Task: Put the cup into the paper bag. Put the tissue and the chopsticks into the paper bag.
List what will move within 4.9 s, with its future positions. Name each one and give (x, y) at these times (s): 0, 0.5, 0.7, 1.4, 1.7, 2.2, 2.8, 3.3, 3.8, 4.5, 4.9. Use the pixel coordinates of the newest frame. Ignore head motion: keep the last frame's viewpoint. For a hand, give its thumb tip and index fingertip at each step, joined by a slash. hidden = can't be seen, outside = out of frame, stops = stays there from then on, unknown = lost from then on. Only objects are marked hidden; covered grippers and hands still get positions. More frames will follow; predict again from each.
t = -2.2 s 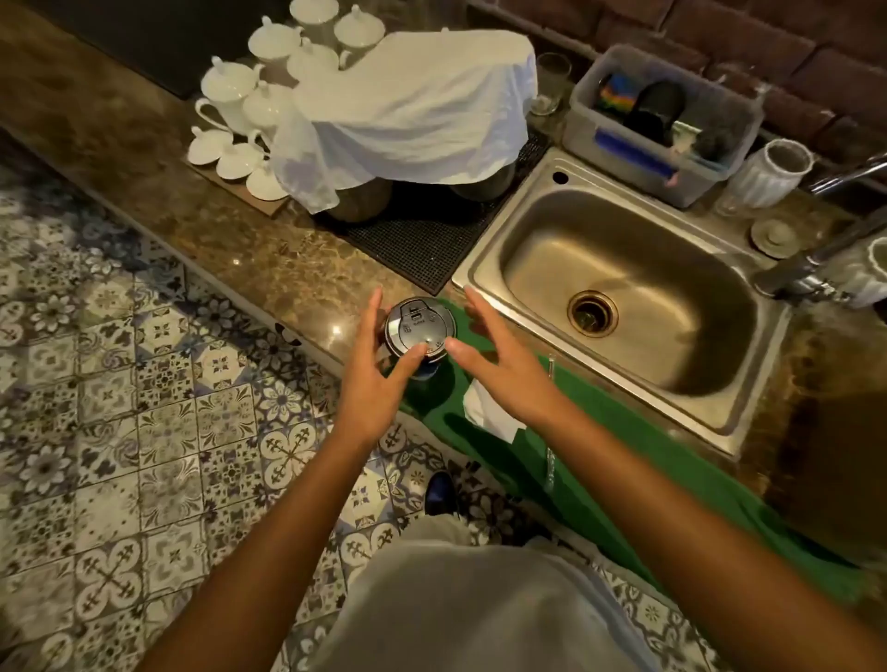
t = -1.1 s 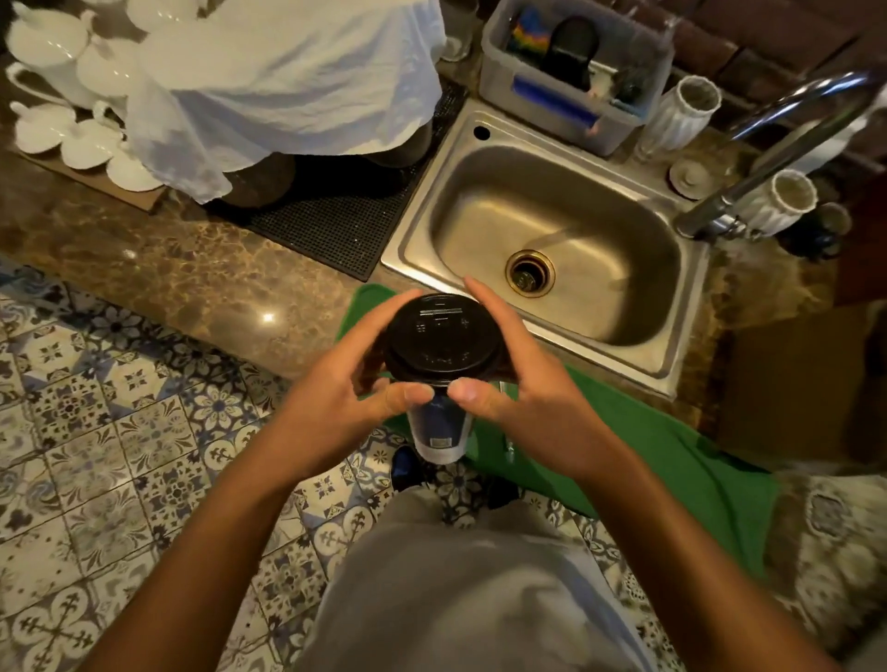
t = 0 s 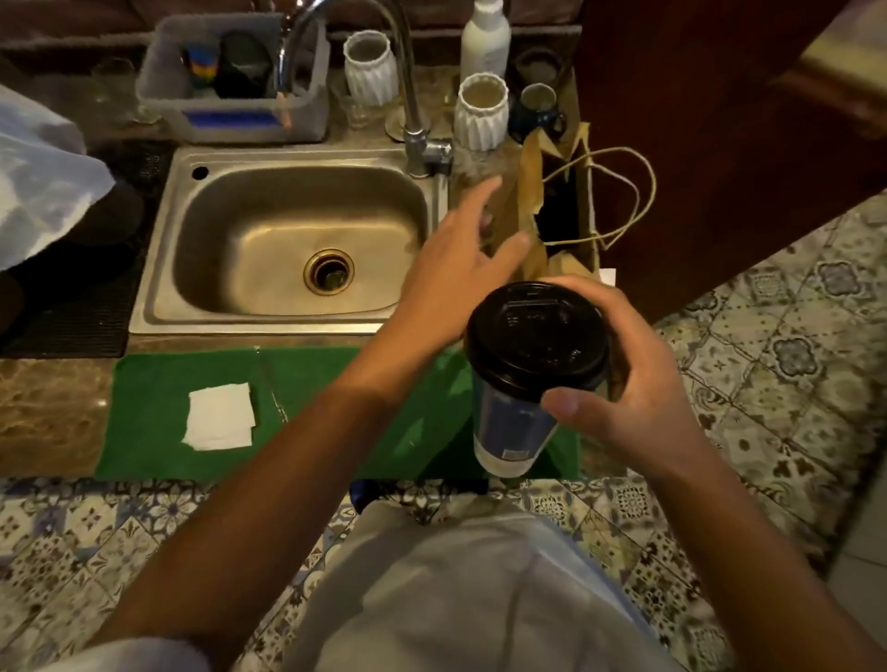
blue paper cup with black lid: (529, 370) (645, 353) (675, 328) (571, 287) (562, 311) (498, 335) (496, 319) hidden hidden hidden hidden
brown paper bag: (547, 229) (529, 244) (508, 273) (482, 360) (484, 356) (501, 357) (488, 356) (527, 358) stops
left hand: (531, 232)/(502, 170) (510, 241)/(495, 175) (483, 252)/(476, 192) (437, 343)/(421, 266) (411, 340)/(395, 253) (424, 341)/(413, 259) (424, 348)/(407, 274) (335, 352)/(309, 290) (183, 392)/(143, 352) (204, 401)/(202, 384) (197, 394)/(195, 394)
right hand: (555, 377)/(543, 271) (703, 358)/(658, 259) (764, 298)/(696, 232) (565, 323)/(604, 215) (555, 373)/(541, 246) (521, 363)/(477, 281) (504, 320)/(464, 244) (329, 327)/(316, 250) (236, 385)/(242, 333) (270, 406)/(284, 396) (276, 398)/(283, 399)

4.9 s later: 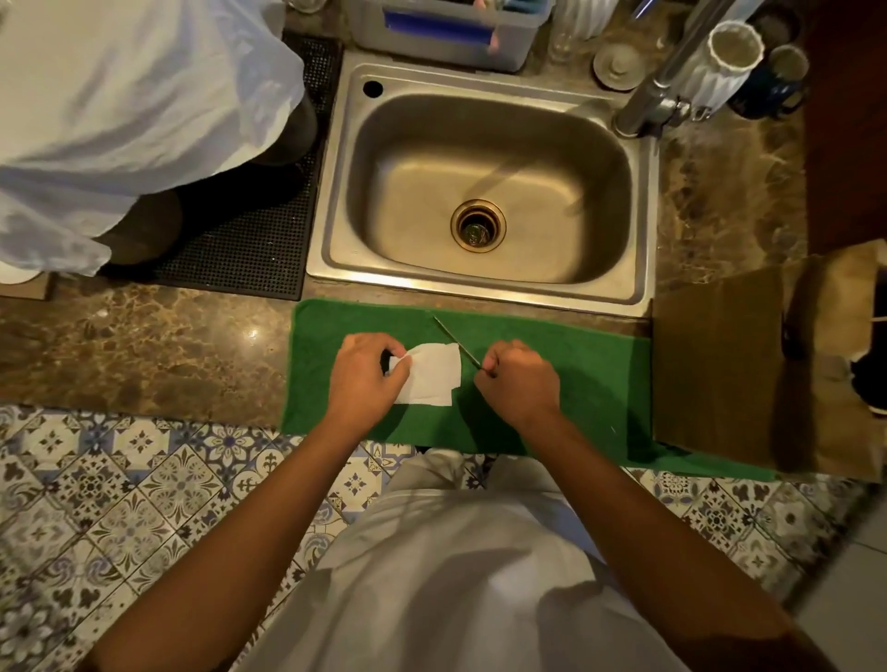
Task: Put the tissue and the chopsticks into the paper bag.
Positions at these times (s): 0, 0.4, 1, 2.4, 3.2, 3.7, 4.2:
brown paper bag: (769, 367) (769, 367) (769, 367) (737, 370) (733, 358) (738, 357) (741, 357)
white tissue: (427, 374) (493, 338) outside outside outside outside outside
metal chopsticks: (468, 355) (577, 288) outside outside outside outside (882, 384)
left hand: (405, 358)/(399, 357) (458, 321)/(461, 264) (859, 343)/(882, 214) (789, 357)/(813, 270) (752, 348)/(756, 259) (755, 349)/(761, 260) (763, 349)/(767, 258)
right hand: (486, 371)/(491, 373) (565, 307)/(560, 304) outside outside outside outside outside/(871, 353)

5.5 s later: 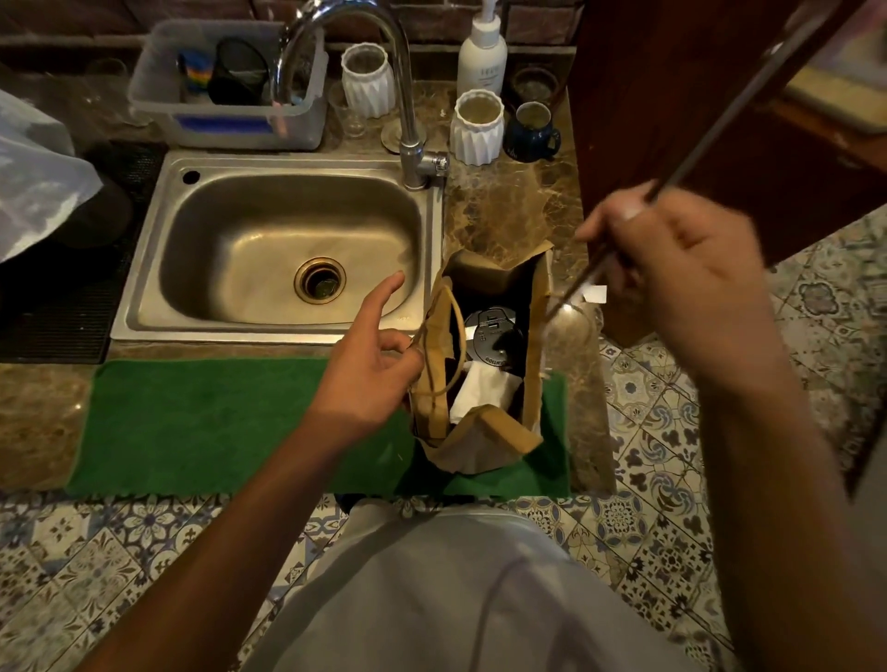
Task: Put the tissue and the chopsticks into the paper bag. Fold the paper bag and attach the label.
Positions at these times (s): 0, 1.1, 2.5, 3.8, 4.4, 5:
brown paper bag: (482, 363) (474, 368) (474, 360) (471, 364) (462, 369) (449, 368)
left hand: (417, 352)/(403, 270) (412, 352)/(394, 271) (457, 324)/(447, 240) (477, 360)/(458, 380) (481, 342)/(464, 413) (421, 350)/(433, 359)
right hand: (622, 197)/(580, 236) (507, 314)/(488, 307) (524, 337)/(519, 354) (485, 340)/(478, 362) (483, 352)/(473, 367) (470, 353)/(440, 346)

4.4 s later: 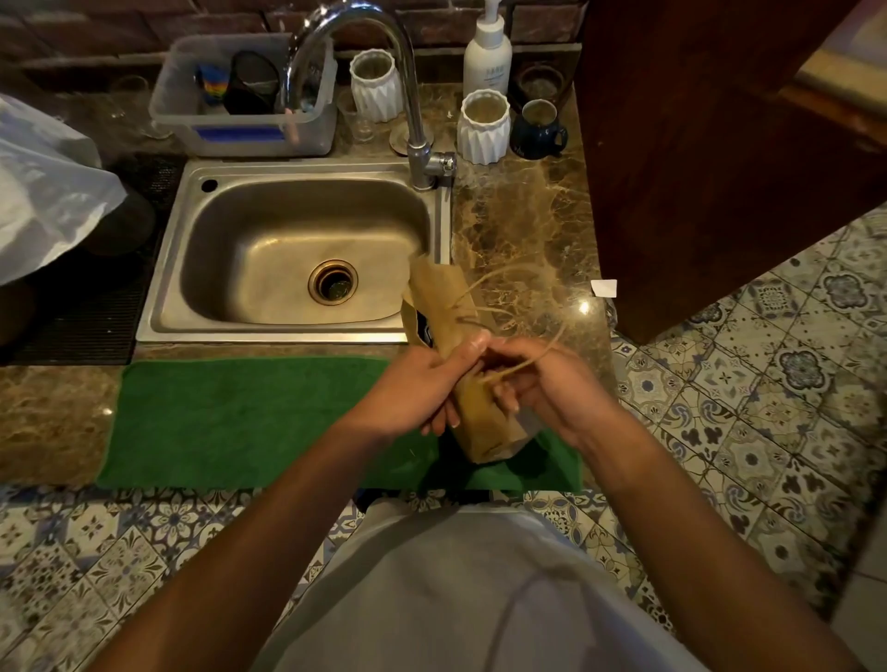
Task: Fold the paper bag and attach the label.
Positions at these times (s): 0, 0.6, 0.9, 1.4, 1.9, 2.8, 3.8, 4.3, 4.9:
brown paper bag: (468, 360) (456, 360) (451, 369) (440, 398) (445, 389) (449, 390) (481, 379) (487, 375) (490, 371)
left hand: (485, 333)/(471, 404) (428, 343)/(440, 352) (426, 353)/(423, 369) (425, 365)/(430, 376) (442, 324)/(432, 345) (414, 338)/(393, 354) (426, 343)/(431, 344) (427, 331)/(436, 331) (427, 335)/(438, 327)
right hand: (489, 344)/(479, 358) (476, 344)/(447, 339) (527, 310)/(515, 301) (486, 334)/(475, 303) (483, 323)/(481, 305) (502, 303)/(485, 295) (520, 314)/(517, 316) (550, 282)/(551, 288) (603, 288)/(607, 294)

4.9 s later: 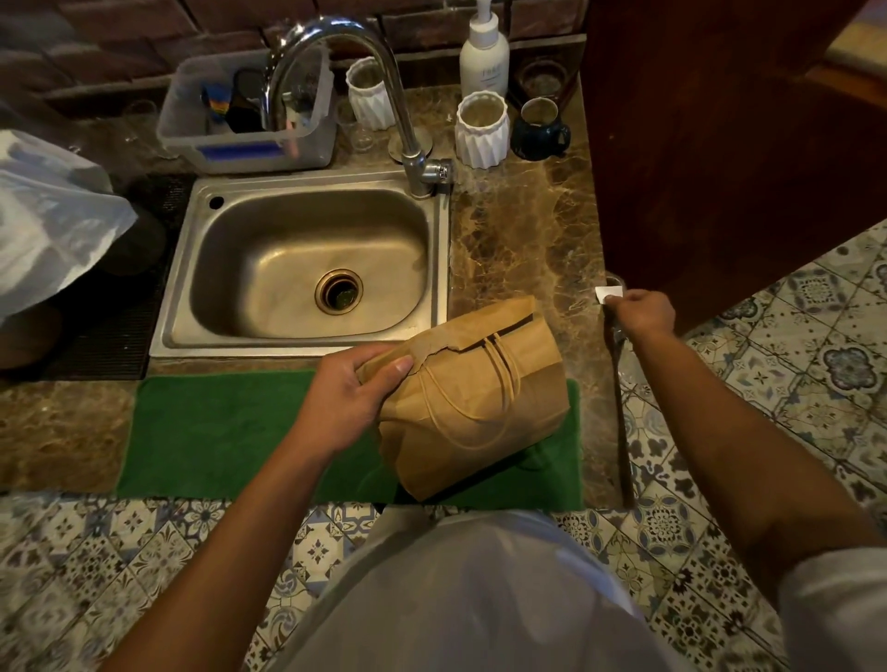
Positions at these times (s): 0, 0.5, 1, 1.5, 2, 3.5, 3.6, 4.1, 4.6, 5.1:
brown paper bag: (471, 395) (462, 409) (444, 356) (446, 364) (447, 364) (424, 398) (424, 400) (444, 388) (461, 402) (460, 410)
small white label: (608, 294) (610, 244) (436, 333) (427, 361) (425, 356) (427, 372) (427, 373) (437, 350) (456, 374) (458, 374)
left hand: (406, 359)/(418, 350) (400, 386)/(400, 391) (402, 379)/(406, 376) (416, 400)/(419, 396) (416, 394)/(413, 364) (431, 338)/(422, 365) (433, 340)/(419, 367) (431, 356)/(413, 361) (440, 365)/(429, 376) (444, 360)/(424, 378)
right hand: (607, 296)/(612, 301) (611, 245)/(616, 246) (436, 337)/(438, 346) (424, 356)/(435, 379) (412, 346)/(456, 365) (427, 351)/(429, 319) (426, 349)/(434, 323) (426, 360)/(433, 328) (439, 356)/(440, 359) (460, 388)/(464, 363)

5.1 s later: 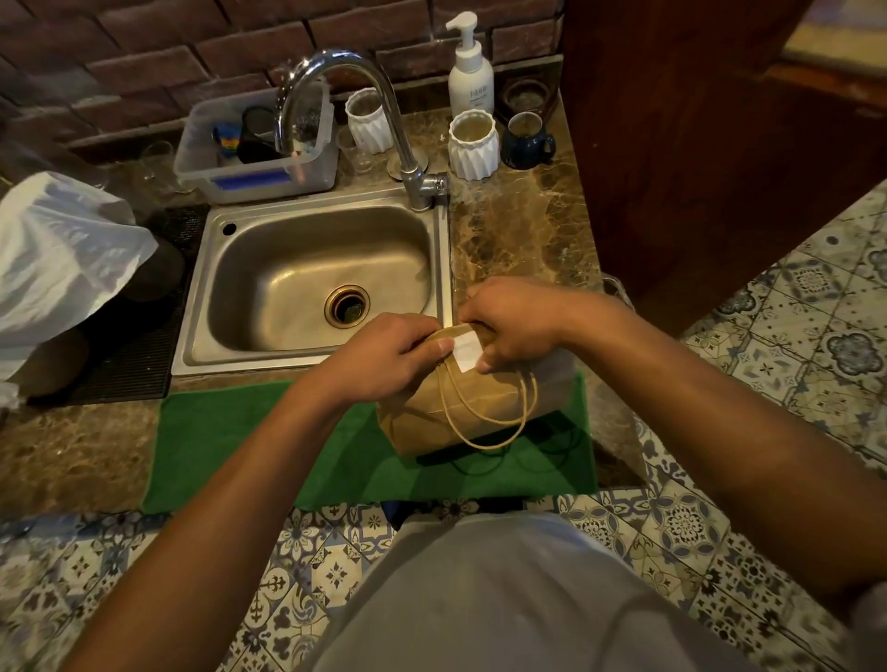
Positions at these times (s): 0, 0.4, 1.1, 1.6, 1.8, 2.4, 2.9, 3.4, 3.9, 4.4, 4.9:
brown paper bag: (471, 388) (467, 392) (467, 388) (469, 394) (468, 393) (467, 391) (460, 377) (456, 373) (460, 372) (444, 368) (455, 392)
small white label: (467, 351) (463, 354) (463, 347) (465, 358) (460, 358) (458, 359) (445, 345) (445, 331) (453, 329) (447, 326) (455, 336)
left hand: (453, 341)/(436, 360) (449, 345)/(431, 365) (452, 344)/(434, 361) (449, 347)/(430, 368) (446, 348)/(427, 369) (448, 340)/(424, 369) (392, 357)/(395, 355) (378, 339)/(397, 314) (382, 333)/(403, 308) (368, 325)/(391, 303) (369, 325)/(389, 301)
right hand: (470, 369)/(472, 345) (455, 369)/(471, 342) (442, 377)/(469, 337) (444, 368)/(469, 343) (463, 363)/(476, 345) (454, 343)/(458, 342) (507, 323)/(499, 320) (515, 311)/(493, 291) (510, 310)/(499, 275) (495, 317)/(493, 296) (542, 329)/(525, 297)

